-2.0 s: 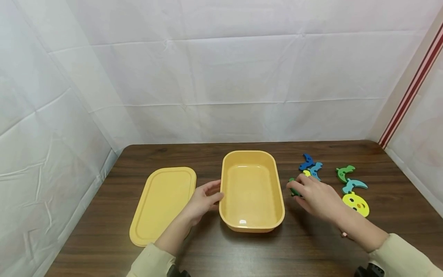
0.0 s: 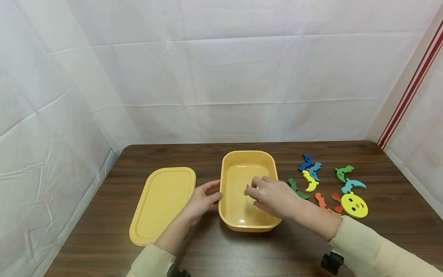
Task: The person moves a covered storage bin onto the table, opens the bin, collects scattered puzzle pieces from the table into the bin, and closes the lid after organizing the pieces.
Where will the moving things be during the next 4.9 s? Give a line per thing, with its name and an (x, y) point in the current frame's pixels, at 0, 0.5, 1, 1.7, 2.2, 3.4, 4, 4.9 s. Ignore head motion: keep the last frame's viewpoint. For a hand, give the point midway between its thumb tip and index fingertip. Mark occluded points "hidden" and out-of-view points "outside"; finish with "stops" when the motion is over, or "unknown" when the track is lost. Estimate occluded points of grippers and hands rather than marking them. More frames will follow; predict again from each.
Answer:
dark teal-green curved puzzle piece: (250, 189) (241, 195) (240, 197) (250, 212) stops
right hand: (245, 195) (237, 202) (236, 203) (235, 202) (241, 198) (271, 179) (277, 180) (279, 185)

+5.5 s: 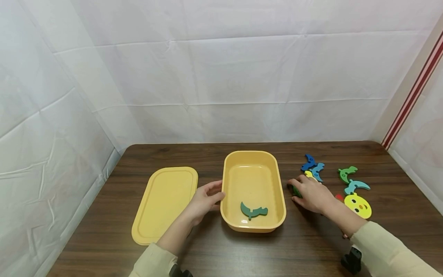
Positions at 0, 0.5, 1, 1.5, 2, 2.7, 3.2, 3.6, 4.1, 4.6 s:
green curved puzzle piece: (296, 191) (292, 189) (290, 188) (292, 188) (293, 185) (293, 173) (288, 172) (279, 170) (267, 173) (260, 178)
right hand: (283, 188) (282, 189) (282, 190) (282, 189) (283, 184) (282, 176) (277, 175) (269, 173) (260, 176) (252, 181)

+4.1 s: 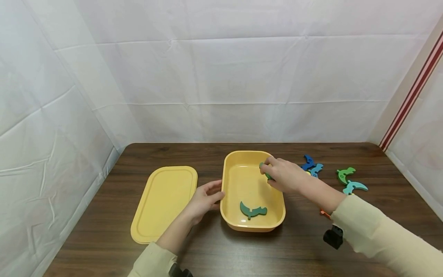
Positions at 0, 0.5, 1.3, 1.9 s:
green curved puzzle piece: (267, 173) (259, 178) (255, 187) (253, 194)
right hand: (259, 176) (251, 181) (246, 187) (245, 187)

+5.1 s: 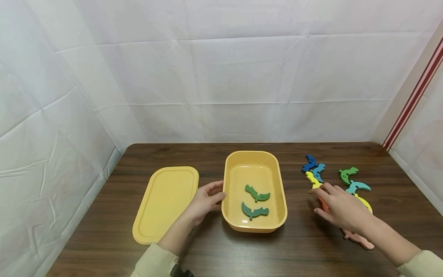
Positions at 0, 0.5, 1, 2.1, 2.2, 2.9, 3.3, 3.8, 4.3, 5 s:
orange curved puzzle piece: (325, 205) (325, 204) (325, 202) (316, 202) (315, 202) (315, 202) (313, 198) (309, 192) (302, 188) (291, 180)
right hand: (303, 199) (309, 201) (313, 200) (304, 199) (304, 199) (304, 199) (303, 196) (299, 191) (292, 186) (281, 179)

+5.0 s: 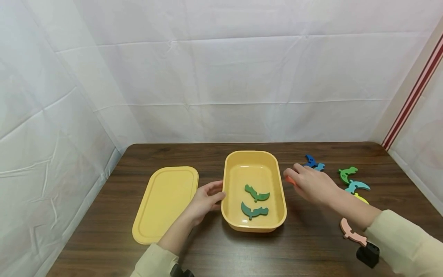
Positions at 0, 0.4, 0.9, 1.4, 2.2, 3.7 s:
orange curved puzzle piece: (291, 180) (283, 179) (270, 181) (259, 184) (247, 190) (250, 201)
right hand: (281, 179) (274, 178) (264, 180) (254, 184) (243, 189) unknown

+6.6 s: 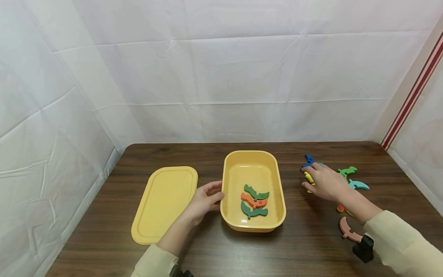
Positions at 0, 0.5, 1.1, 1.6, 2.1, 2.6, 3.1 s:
yellow curved puzzle piece: (309, 178) (311, 179) (308, 179) (305, 180) (303, 179) (301, 180) (298, 182)

